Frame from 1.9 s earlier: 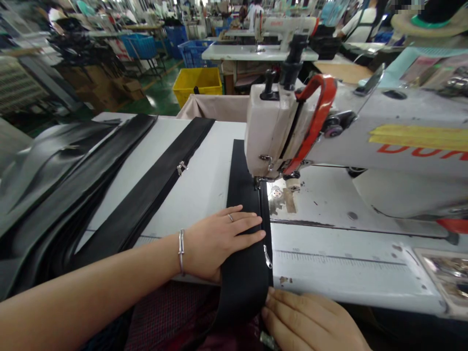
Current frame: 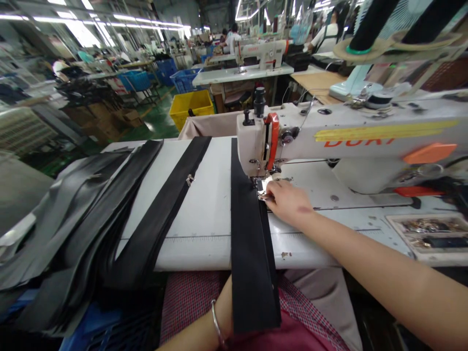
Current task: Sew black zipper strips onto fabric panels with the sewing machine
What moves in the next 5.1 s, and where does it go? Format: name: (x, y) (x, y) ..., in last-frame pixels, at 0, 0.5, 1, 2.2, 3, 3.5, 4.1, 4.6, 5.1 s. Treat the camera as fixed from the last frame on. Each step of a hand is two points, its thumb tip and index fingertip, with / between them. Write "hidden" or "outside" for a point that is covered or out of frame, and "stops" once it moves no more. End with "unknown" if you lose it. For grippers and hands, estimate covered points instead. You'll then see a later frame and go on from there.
black fabric panel with zipper: (252, 237) (251, 237) (250, 233) (245, 188) (239, 178) (239, 174) (237, 167) (236, 167) (234, 164)
small metal thread scissors: hidden hidden (280, 281) (275, 250) (272, 211) (273, 204) (267, 190) (261, 200) (267, 193)
right hand: (268, 197)/(270, 197) (271, 204)/(268, 196) (284, 262)/(265, 252) (274, 237)/(264, 231) (268, 206)/(262, 203) (268, 202)/(262, 200) (255, 191)/(258, 190) (258, 199)/(259, 196) (260, 195)/(260, 196)

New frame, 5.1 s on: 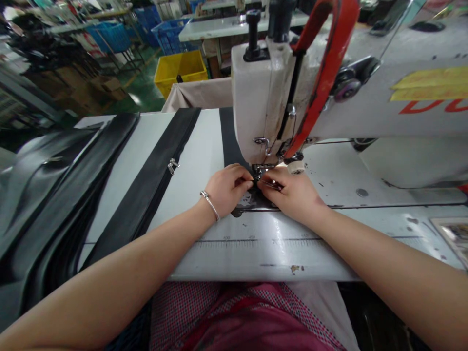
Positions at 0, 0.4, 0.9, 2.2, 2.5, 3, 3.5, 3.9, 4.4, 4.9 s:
black fabric panel with zipper: (230, 146) (231, 149) (238, 159) (234, 150) (234, 150) (233, 149) (234, 149) (231, 147) (229, 136) (230, 147)
black fabric panel with zipper: (147, 188) (147, 188) (147, 188) (147, 188) (147, 188) (147, 188) (147, 188) (147, 188) (147, 188) (207, 222)
small metal thread scissors: (274, 185) (275, 187) (282, 202) (277, 199) (277, 200) (276, 197) (274, 195) (273, 195) (272, 191) (230, 283)
left hand: (251, 184)/(253, 185) (254, 186)/(259, 185) (254, 199)/(262, 197) (253, 185)/(255, 185) (255, 190)/(258, 187) (252, 187)/(259, 183) (250, 185)/(260, 181) (249, 187)/(257, 183) (226, 191)/(237, 176) (214, 218)/(214, 194)
right hand: (265, 188)/(264, 189) (264, 187)/(263, 185) (276, 199)/(266, 198) (274, 197)/(264, 186) (275, 197)/(263, 187) (273, 196)/(263, 182) (274, 194)/(264, 181) (276, 196)/(264, 182) (277, 196)/(265, 183) (233, 269)/(224, 251)

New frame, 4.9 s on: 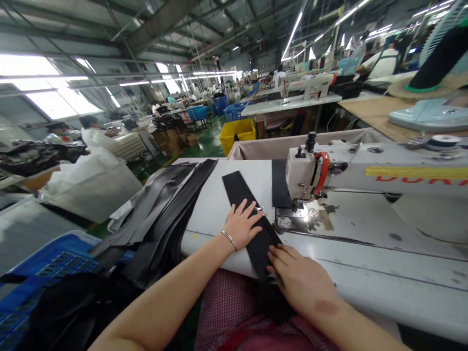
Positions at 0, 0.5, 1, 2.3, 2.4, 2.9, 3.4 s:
black fabric panel with zipper: (256, 234) (326, 254) (335, 257) (329, 276) stops
black fabric strip: hidden (188, 195) (205, 251) (286, 256) stops
small metal thread scissors: (273, 278) (309, 274) (347, 269) (318, 241) (319, 241) (317, 239) (316, 238)
left hand: (263, 230)/(265, 214) (202, 210)/(204, 205) (212, 241)/(211, 231) (284, 238)/(303, 228) (282, 237)/(303, 227) (284, 235)/(303, 224) (285, 232)/(303, 222)
right hand: (277, 266)/(269, 255) (307, 273)/(309, 243) (325, 268)/(321, 250) (314, 237)/(303, 222) stops

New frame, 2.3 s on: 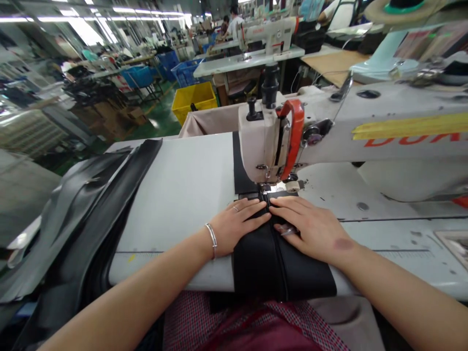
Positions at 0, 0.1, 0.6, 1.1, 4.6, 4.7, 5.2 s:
black fabric panel with zipper: (301, 268) (302, 269) (302, 268) (301, 269) (306, 300) (305, 299) (301, 275)
black fabric strip: (254, 258) (254, 260) (254, 258) (254, 261) (253, 287) (253, 291) (259, 280)
left hand: (250, 234)/(271, 217) (248, 233)/(270, 216) (250, 230)/(270, 213) (251, 225)/(271, 210) (259, 311)/(267, 283) (235, 264)/(257, 242) (247, 313)/(278, 266)
right hand: (283, 226)/(270, 210) (283, 226)/(270, 210) (283, 224)/(271, 208) (282, 223)/(271, 206) outside outside unknown

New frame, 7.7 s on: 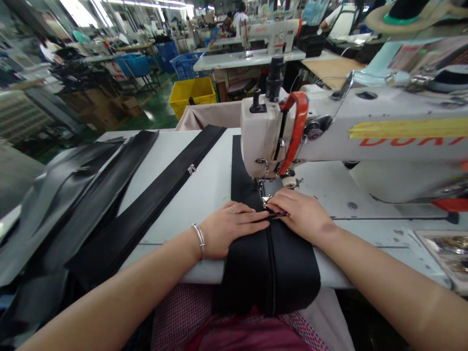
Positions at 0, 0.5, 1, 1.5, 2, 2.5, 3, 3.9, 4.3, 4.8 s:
black fabric panel with zipper: (292, 249) (288, 243) (291, 250) (292, 249) (287, 234) (275, 192) (276, 190) (272, 185) (270, 182) (281, 179)
black fabric strip: (248, 240) (248, 242) (248, 238) (251, 234) (245, 193) (243, 186) (243, 181) (241, 179) (239, 169) (242, 172)
small metal thread scissors: (276, 215) (280, 223) (286, 231) (284, 231) (284, 230) (283, 230) (283, 230) (278, 221) (273, 210) (270, 209)
left hand: (240, 245)/(270, 225) (242, 245)/(272, 227) (241, 248)/(266, 218) (245, 248)/(267, 218) (240, 247)/(266, 217) (258, 246)/(267, 216) (255, 236)/(263, 216) (258, 216)/(263, 202) (258, 208)/(262, 198) (255, 209)/(261, 198)
right hand: (274, 209)/(272, 211) (270, 177)/(271, 177) (278, 223)/(267, 211) (275, 222)/(265, 209) (274, 222)/(265, 210) (275, 221)/(265, 210) (280, 222)/(265, 212) (273, 213)/(263, 201) (271, 204)/(264, 191) (271, 204)/(262, 191)

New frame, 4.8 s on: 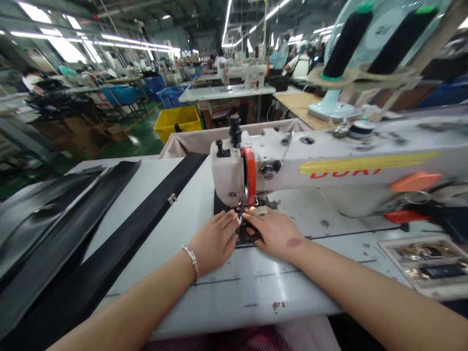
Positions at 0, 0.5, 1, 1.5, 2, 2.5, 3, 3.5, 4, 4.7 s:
black fabric panel with zipper: (135, 229) (135, 229) (192, 256) (269, 274) (273, 280) (275, 294) (274, 295) (275, 292) stops
black fabric strip: (219, 203) (218, 201) (215, 194) stops
black fabric strip: hidden hidden hidden (62, 238) (65, 250) (185, 311) (219, 296) (232, 287) stops
small metal thread scissors: (252, 234) (253, 231) outside (251, 323) (291, 299) (265, 256) (264, 253) (265, 254) (266, 255) (263, 249)
left hand: (237, 236)/(242, 223) (225, 239)/(232, 219) (204, 261)/(204, 234) (77, 252)/(69, 248) (97, 259)/(87, 262) (168, 326)/(185, 286) (215, 258)/(234, 241) (228, 260)/(246, 238) (228, 255)/(246, 237) (230, 251)/(246, 235)
right hand: (253, 229)/(244, 216) (256, 230)/(246, 216) (205, 334)/(191, 311) (251, 295)/(256, 253) (273, 301)/(264, 276) (262, 252)/(256, 233) (256, 248)/(245, 232) (257, 250)/(247, 234) (257, 249)/(248, 234) (256, 244)/(249, 230)

